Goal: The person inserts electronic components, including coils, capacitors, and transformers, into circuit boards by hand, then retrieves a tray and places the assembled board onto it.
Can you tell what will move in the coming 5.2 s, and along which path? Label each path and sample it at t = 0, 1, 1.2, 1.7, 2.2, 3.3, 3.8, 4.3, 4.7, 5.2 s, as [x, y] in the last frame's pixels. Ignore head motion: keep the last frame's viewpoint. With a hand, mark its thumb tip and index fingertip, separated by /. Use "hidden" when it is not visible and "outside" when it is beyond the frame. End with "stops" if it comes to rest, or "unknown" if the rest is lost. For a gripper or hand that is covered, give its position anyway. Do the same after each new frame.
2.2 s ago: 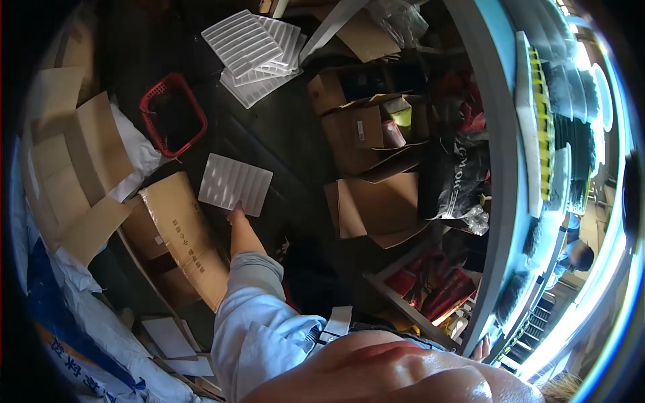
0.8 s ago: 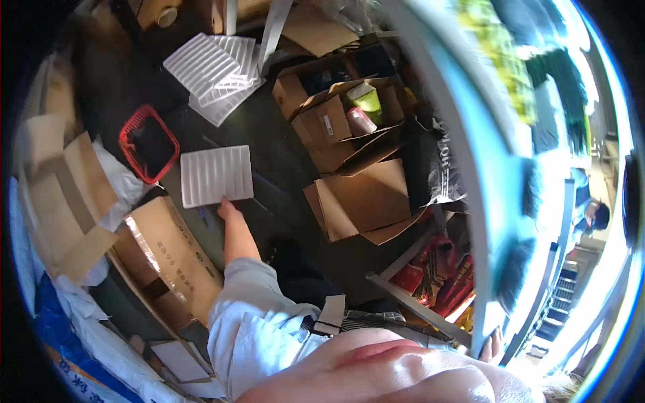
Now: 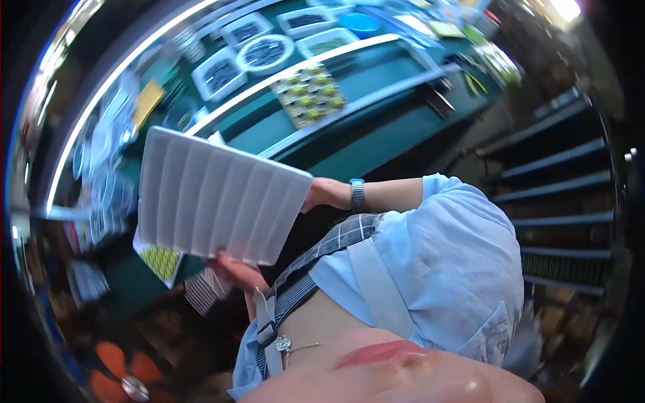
white ribbed plastic tray: [217, 198] [514, 125] [519, 111] [505, 88] [502, 92] [494, 90] [492, 81] [489, 83] [474, 74] [461, 75]
small black plastic container: hidden [459, 55] [459, 55] [424, 59] [440, 56] stops
bunch of small beige pieces: hidden [471, 61] [471, 61] [471, 61] [471, 61] [479, 75] [484, 81] [484, 81] hidden hidden
left hand: [222, 251]/[208, 242] [447, 101]/[445, 92] [456, 80]/[454, 68] [419, 69]/[418, 54] [433, 67]/[431, 63] [460, 97]/[463, 94] [461, 97]/[464, 87] [464, 100]/[465, 90] [479, 106]/[479, 97] [466, 104]/[464, 99]
right hand: [301, 176]/[284, 192] [523, 150]/[523, 153] [527, 138]/[530, 142] [517, 111]/[519, 111] [516, 112]/[517, 113] [512, 111]/[513, 110] [511, 101]/[510, 99] [509, 101]/[508, 100] [495, 88]/[492, 88] [480, 88]/[478, 92]

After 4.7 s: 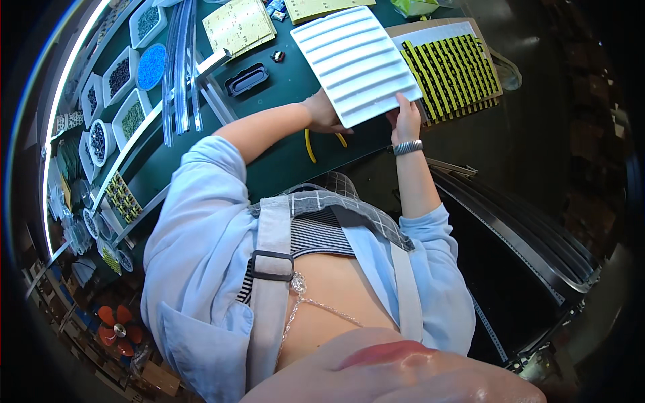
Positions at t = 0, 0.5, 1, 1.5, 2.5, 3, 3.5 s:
white ribbed plastic tray: [356, 64] [339, 62] [336, 61] [338, 62] [339, 57] stops
bunch of small beige pieces: hidden hidden hidden hidden [287, 109] [300, 115] [258, 132]
left hand: [345, 133]/[357, 110] [321, 129]/[329, 112] [336, 131]/[346, 108] [321, 131]/[328, 110] [332, 131]/[336, 107] [319, 137]/[324, 113] [307, 136]/[309, 117]
right hand: [399, 93]/[397, 89] [376, 87]/[373, 90] [375, 82]/[373, 85] [375, 82]/[375, 85] [377, 80]/[376, 84] [377, 78]/[379, 90] [365, 88]/[369, 90]

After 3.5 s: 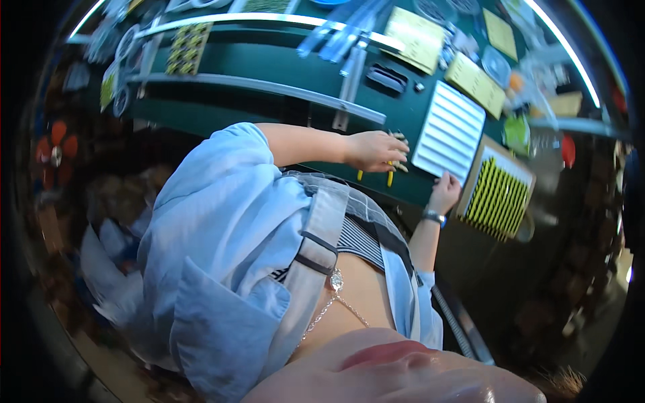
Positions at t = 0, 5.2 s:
white ribbed plastic tray: [450, 132] [434, 120]
bunch of small beige pieces: [399, 149] [382, 138]

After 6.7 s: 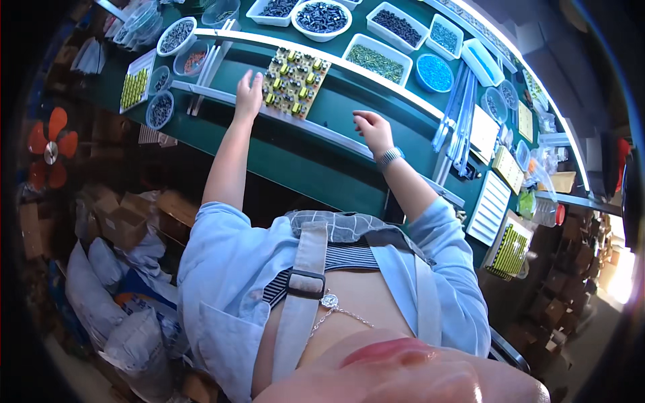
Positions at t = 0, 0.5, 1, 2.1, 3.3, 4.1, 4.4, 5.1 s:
circuit board with yellow transformers: [293, 84] [293, 83] [293, 82] [461, 186] [464, 200] stops
left hand: [257, 72]/[248, 68] [263, 63]/[266, 66] [268, 57]/[270, 64] [458, 164]/[444, 152] [465, 196]/[453, 181] stops
right hand: [357, 117]/[352, 112] [320, 96]/[320, 93] [317, 95]/[318, 94] [458, 200]/[457, 194] [465, 206]/[465, 204] [465, 206]/[464, 204] [467, 205]/[466, 204] [471, 205]/[469, 201]

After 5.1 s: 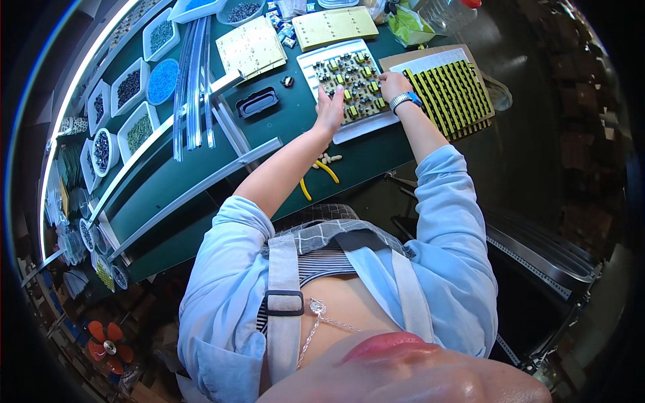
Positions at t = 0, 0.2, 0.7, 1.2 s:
left hand: [341, 86]/[320, 86] [340, 85]/[321, 84] [345, 83]/[332, 79] [344, 82]/[332, 81]

